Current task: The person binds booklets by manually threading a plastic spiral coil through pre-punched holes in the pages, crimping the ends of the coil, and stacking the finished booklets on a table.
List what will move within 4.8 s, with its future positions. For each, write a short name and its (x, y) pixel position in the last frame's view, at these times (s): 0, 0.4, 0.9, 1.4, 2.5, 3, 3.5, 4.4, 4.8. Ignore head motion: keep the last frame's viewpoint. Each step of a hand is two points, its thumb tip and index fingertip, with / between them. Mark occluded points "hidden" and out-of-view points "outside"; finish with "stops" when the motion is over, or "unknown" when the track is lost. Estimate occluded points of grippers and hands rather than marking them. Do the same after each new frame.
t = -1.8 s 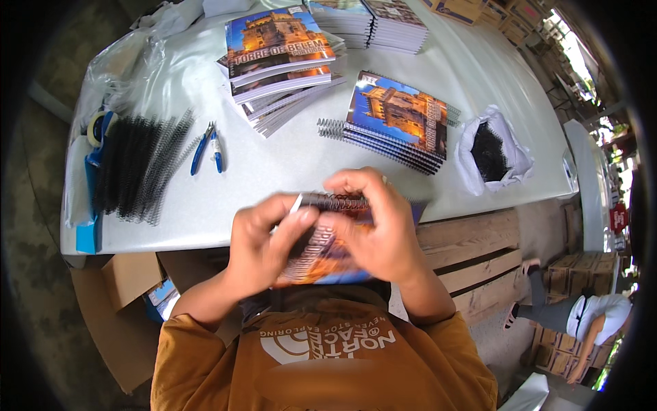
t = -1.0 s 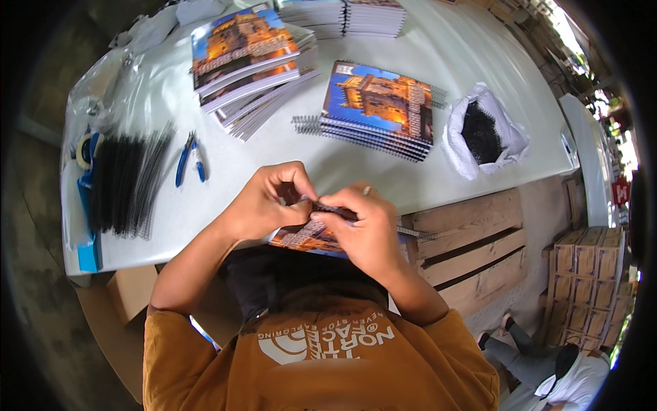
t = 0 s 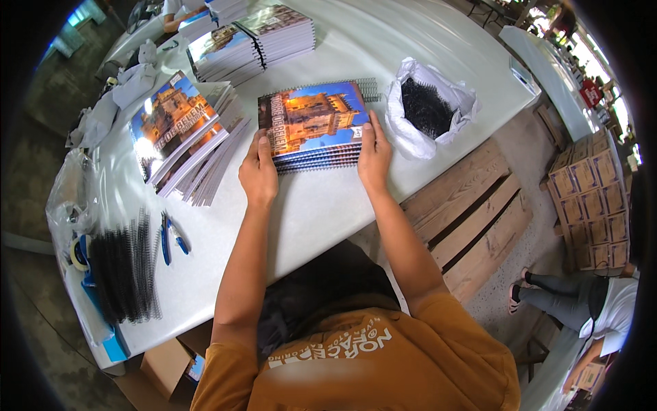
Torre de Belem booklet: (313, 117) (326, 123) (321, 125) stops
Torre de Belem booklet: (172, 117) (172, 117) (178, 129) (268, 243) (258, 232) (256, 238) (254, 233) (245, 269) (259, 269)
black spiral coil: hidden hidden hidden hidden (162, 281) (162, 293) (145, 281) (147, 277) (173, 278)
left hand: (263, 139)/(261, 133) (275, 144)/(273, 135) (184, 191)/(178, 169) (220, 270)/(202, 250) (170, 256)/(179, 260) (150, 239)/(170, 262) (172, 258)/(163, 238) (231, 298)/(167, 273) (262, 304)/(206, 285)
right hand: (369, 125)/(372, 114) (384, 138)/(385, 126) (301, 197)/(320, 146) (295, 251)/(286, 237) (284, 227)/(272, 212) (288, 234)/(271, 230) (284, 234)/(267, 221) (272, 270)/(254, 257) (275, 280)/(258, 269)

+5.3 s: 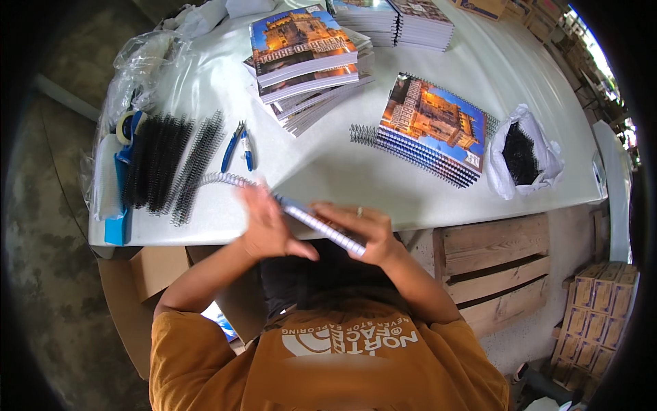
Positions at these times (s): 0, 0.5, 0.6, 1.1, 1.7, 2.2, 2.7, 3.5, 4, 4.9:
Torre de Belem booklet: (313, 221) (304, 219) (299, 201) (295, 207) (305, 210) (356, 244) (348, 230) (465, 91) (439, 121) (439, 121)
black spiral coil: (241, 183) (248, 192) (259, 174) (268, 192) (298, 208) (381, 199) (377, 204) (440, 143) (412, 144) (412, 144)
left hand: (312, 264)/(270, 206) (308, 259)/(247, 190) (325, 265)/(293, 215) (344, 276)/(323, 226) (351, 251)/(297, 169) (333, 200)/(340, 190) (340, 199)/(349, 191) (401, 104)/(375, 75) (360, 86)/(352, 50) (299, 67)/(304, 54)
right hand: (331, 231)/(324, 208) (319, 230)/(310, 204) (323, 225)/(313, 198) (313, 229)/(301, 203) (311, 233)/(309, 195) (350, 212)/(356, 184) (356, 200)/(362, 192) (520, 158)/(531, 143) (478, 164)/(512, 163) (416, 147)/(430, 117)

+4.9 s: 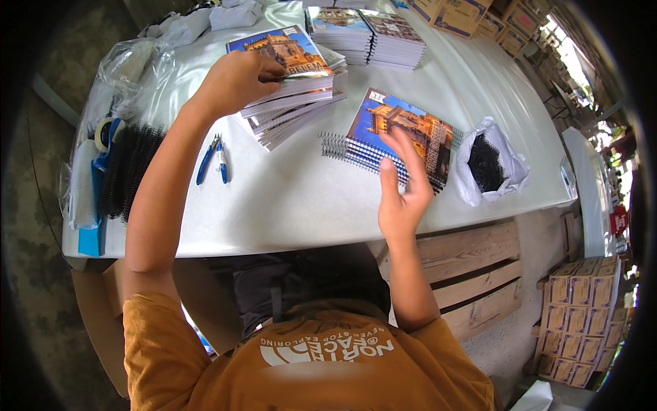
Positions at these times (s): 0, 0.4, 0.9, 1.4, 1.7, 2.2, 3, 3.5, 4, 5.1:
Torre de Belem booklet: (279, 55) (274, 50) (270, 53) (250, 137) (290, 203) (288, 196) (290, 190) (289, 191) (288, 193) (279, 235)
black spiral coil: hidden hidden hidden hidden hidden hidden (185, 195) (180, 198) (169, 181) (180, 200)
left hand: (273, 82)/(278, 70) (271, 72)/(271, 60) (273, 76)/(270, 64) (185, 159)/(172, 134) (252, 219)/(254, 206) (214, 192)/(210, 182) (203, 170)/(214, 173) (204, 158)/(204, 193) (216, 177)/(214, 156) (249, 241)/(176, 183)
right hand: (382, 158)/(395, 129) (331, 71)/(329, 69) (316, 62)/(317, 27) (325, 136)/(320, 120) (323, 205)/(326, 192) (323, 200)/(315, 180) (331, 194)/(326, 171) (330, 198)/(323, 181) (327, 197)/(321, 181) (303, 241)/(296, 223)

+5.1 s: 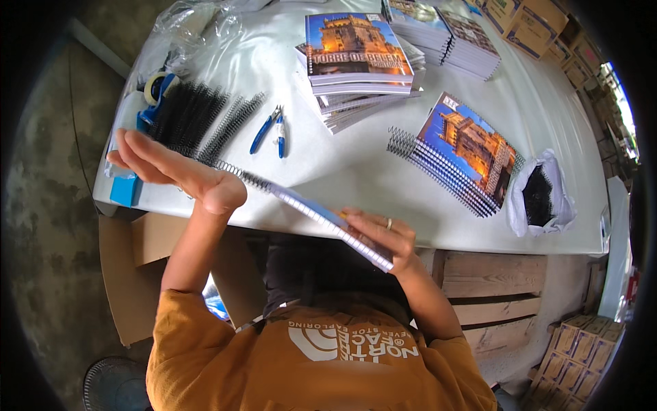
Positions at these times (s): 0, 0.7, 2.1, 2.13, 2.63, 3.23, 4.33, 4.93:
Torre de Belem booklet: (331, 225) (331, 212) (315, 187) (321, 185) (411, 177) (388, 221) (465, 134) (465, 134)
black spiral coil: (231, 171) (262, 162) (302, 169) (308, 173) (413, 173) (415, 207) (486, 121) (486, 121)
left hand: (296, 224)/(230, 152) (326, 253)/(308, 194) (345, 285)/(342, 215) (349, 295)/(362, 242) (366, 267)/(370, 197) (374, 183)/(382, 172) (401, 75)/(397, 59) (387, 81)/(385, 80)
right hand: (352, 235)/(350, 217) (351, 227)/(349, 207) (344, 224)/(347, 191) (346, 221)/(351, 187) (341, 258)/(390, 188) (388, 197)/(400, 192) (505, 197)/(523, 197) (452, 83)/(451, 67)

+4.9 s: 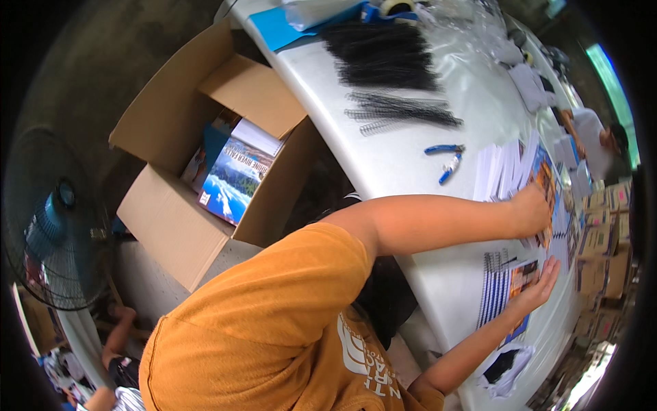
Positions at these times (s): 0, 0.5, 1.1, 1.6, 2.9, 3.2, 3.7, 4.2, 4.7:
Torre de Belem booklet: (544, 187) (547, 185) (548, 178) (547, 182) (468, 246) (471, 247) (469, 251) (461, 252) (445, 254)
black spiral coil: hidden hidden hidden hidden (401, 90) (432, 135) (446, 147) (457, 149) (444, 150)
left hand: (530, 224)/(529, 220) (539, 230)/(540, 225) (540, 201)/(535, 190) (534, 210)/(551, 177) (425, 84)/(423, 70) (470, 156)/(449, 155) (480, 181)/(473, 175) (463, 187)/(486, 178) (442, 202)/(462, 99)
right hand: (552, 269)/(557, 259) (569, 249)/(564, 237) (570, 228)/(558, 224) (548, 202)/(563, 173) (471, 279)/(486, 266) (476, 278)/(491, 268) (473, 281)/(484, 270) (464, 276)/(474, 263) (440, 277)/(459, 264)

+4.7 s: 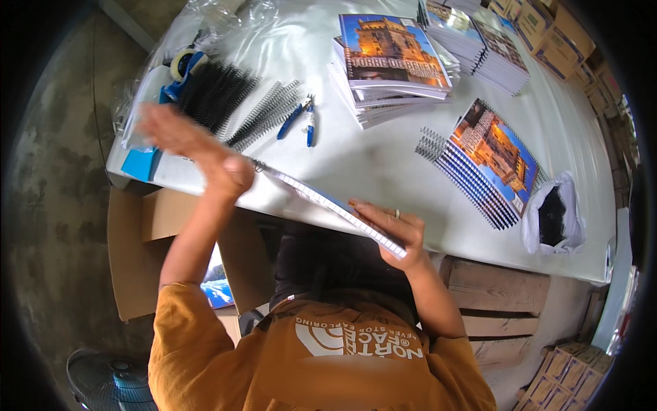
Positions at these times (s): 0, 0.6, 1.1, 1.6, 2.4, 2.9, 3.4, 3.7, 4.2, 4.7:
Torre de Belem booklet: (334, 210) (336, 217) (341, 205) (341, 211) (353, 197) (340, 202) (367, 172) (388, 243) (372, 231) (510, 139)
black spiral coil: (231, 156) (244, 160) (270, 153) (289, 162) (315, 155) (316, 182) (355, 163) (416, 204) (409, 213) (465, 189)
left hand: (281, 181)/(203, 115) (249, 187)/(169, 123) (322, 259)/(317, 204) (330, 256)/(315, 183) (365, 242)/(346, 150) (344, 262)/(315, 181) (393, 292)/(383, 212) (345, 200)/(358, 182) (373, 192)/(381, 181) (436, 132)/(421, 102)
right hand: (364, 225)/(360, 202) (358, 225)/(357, 206) (365, 223)/(366, 203) (356, 224)/(356, 201) (372, 212)/(366, 187) (352, 224)/(352, 197) (358, 239)/(395, 203) (384, 232)/(393, 180) (378, 203)/(390, 190) (548, 209)/(560, 203)

